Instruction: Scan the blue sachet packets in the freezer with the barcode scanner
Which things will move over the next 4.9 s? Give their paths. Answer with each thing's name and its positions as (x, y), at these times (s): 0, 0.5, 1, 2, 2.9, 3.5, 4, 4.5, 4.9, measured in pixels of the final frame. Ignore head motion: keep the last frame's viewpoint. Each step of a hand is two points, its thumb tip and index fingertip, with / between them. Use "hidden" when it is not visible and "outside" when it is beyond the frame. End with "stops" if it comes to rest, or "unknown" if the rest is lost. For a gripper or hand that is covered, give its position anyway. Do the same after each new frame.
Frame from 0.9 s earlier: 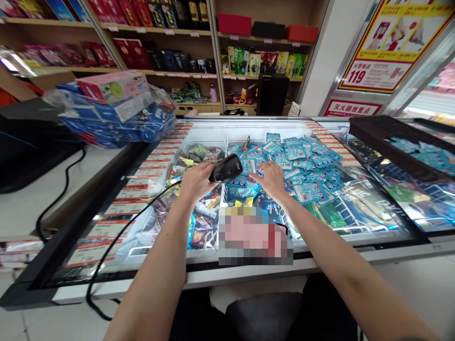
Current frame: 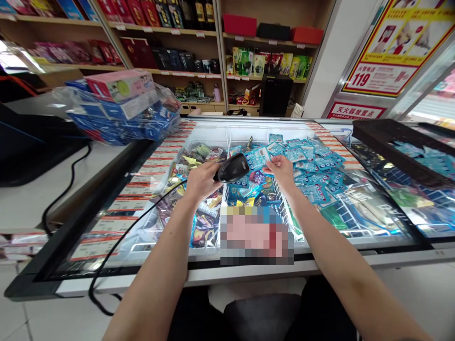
blue sachet packet: (258, 158) (260, 157) (261, 157) (299, 146) hidden hidden hidden hidden hidden
blue sachet packet: hidden hidden hidden hidden (259, 163) (259, 163) (263, 165) (272, 154) (271, 155)
right hand: (266, 160)/(271, 160) (270, 159)/(270, 160) (270, 160)/(270, 161) (304, 147)/(307, 152) (278, 160)/(273, 152) (260, 169)/(262, 159) (265, 164)/(271, 155) (278, 155)/(281, 154) (276, 155)/(279, 154)

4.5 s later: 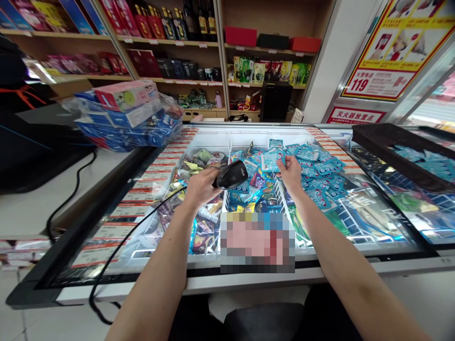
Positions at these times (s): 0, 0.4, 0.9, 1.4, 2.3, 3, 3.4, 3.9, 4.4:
blue sachet packet: (272, 160) (271, 161) (270, 161) (292, 151) stops
blue sachet packet: hidden hidden hidden hidden (251, 169) (251, 169) (255, 171) (258, 164) (263, 161)
right hand: (277, 161)/(281, 159) (276, 160)/(279, 160) (276, 161)/(278, 160) (294, 153)/(306, 146) (278, 162)/(277, 153) (253, 184)/(252, 171) (258, 176)/(261, 166) (265, 171)/(267, 160) (270, 166)/(273, 159)

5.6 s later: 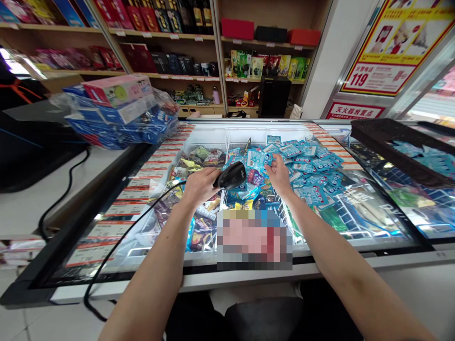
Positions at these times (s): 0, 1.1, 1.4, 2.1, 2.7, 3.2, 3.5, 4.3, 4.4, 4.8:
black corded barcode scanner: (230, 176) (222, 168) (218, 166) (211, 162) (212, 163) (220, 166) (228, 171) (234, 177) stops
blue sachet packet: (259, 160) (283, 151) (284, 151) hidden hidden hidden hidden hidden hidden hidden
blue sachet packet: hidden hidden hidden (236, 163) (236, 167) (253, 159) (266, 161) stops
left hand: (219, 182)/(221, 176) (210, 179)/(212, 170) (209, 178)/(208, 169) (203, 174)/(201, 168) (204, 175)/(203, 168) (211, 177)/(211, 168) (215, 180)/(218, 171) (223, 183)/(224, 178) stops
right hand: (265, 164)/(269, 156) (286, 157)/(289, 147) (266, 165)/(261, 159) (237, 173)/(235, 171) (235, 169)/(238, 160) (259, 157)/(265, 161) (275, 160)/(279, 168) (274, 162)/(278, 169) stops

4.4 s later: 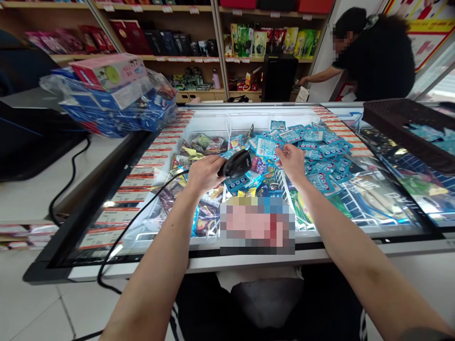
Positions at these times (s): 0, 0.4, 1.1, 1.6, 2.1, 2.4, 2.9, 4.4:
black corded barcode scanner: (235, 165) (237, 165) (238, 166) (229, 159) (227, 157) (224, 156) (220, 155) (232, 163)
blue sachet packet: (267, 148) (266, 147) (265, 148) (281, 139) (281, 140) (278, 141) (278, 141) hidden
blue sachet packet: hidden hidden hidden (236, 179) (236, 179) (236, 179) (236, 179) (265, 148)
left hand: (224, 171)/(225, 166) (226, 171)/(228, 166) (226, 172)/(228, 166) (218, 168)/(220, 160) (215, 168)/(217, 160) (214, 167)/(215, 158) (214, 166)/(212, 160) (221, 171)/(221, 166)
right hand: (276, 148)/(280, 156) (275, 149)/(279, 156) (275, 149)/(278, 155) (295, 140)/(295, 139) (287, 144)/(290, 139) (277, 152)/(277, 145) (244, 174)/(249, 172) (275, 149)/(276, 145)

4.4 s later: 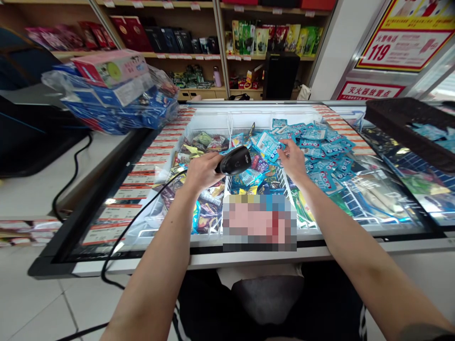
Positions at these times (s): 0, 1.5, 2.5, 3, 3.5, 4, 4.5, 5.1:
black corded barcode scanner: (234, 161) (232, 160) (220, 150) (217, 149) (217, 149) (220, 151) (227, 155) (235, 160)
blue sachet packet: (267, 146) (304, 136) hidden hidden hidden hidden hidden hidden
blue sachet packet: hidden hidden hidden (240, 165) (240, 165) (251, 161) (263, 147) (270, 148)
left hand: (223, 169)/(223, 163) (221, 168)/(223, 161) (211, 162)/(211, 156) (210, 161)/(207, 155) (210, 161)/(207, 156) (214, 161)/(211, 156) (218, 165)/(218, 157) (223, 168)/(225, 160)
right hand: (278, 147)/(279, 143) (306, 136)/(314, 130) (299, 141)/(298, 136) (244, 169)/(238, 158) (255, 167)/(248, 161) (248, 170)/(262, 156) (271, 155)/(274, 148) (283, 151)/(280, 141)

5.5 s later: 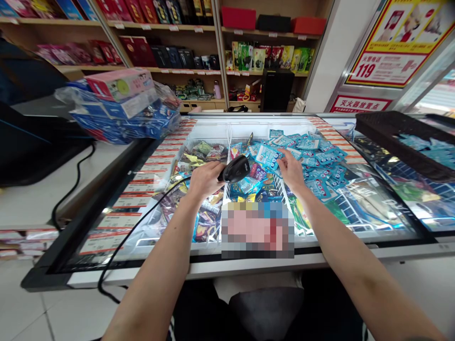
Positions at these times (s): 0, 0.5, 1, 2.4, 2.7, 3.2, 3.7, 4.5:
black corded barcode scanner: (235, 170) (236, 169) (239, 170) (247, 167) (255, 163) stops
blue sachet packet: (268, 158) (268, 158) (267, 158) (298, 148) (300, 141) hidden hidden hidden
left hand: (223, 176)/(226, 170) (224, 177)/(227, 171) (227, 177)/(230, 171) (240, 178)/(243, 164) (247, 171)/(251, 151) (246, 166)/(236, 132) (242, 145)/(249, 161) (239, 169)/(230, 169)
right hand: (280, 160)/(277, 151) (279, 160)/(277, 150) (279, 160)/(277, 150) (302, 153)/(302, 144) (300, 152)/(308, 134) (278, 163)/(278, 137) (302, 144)/(289, 170) (313, 139)/(303, 174)

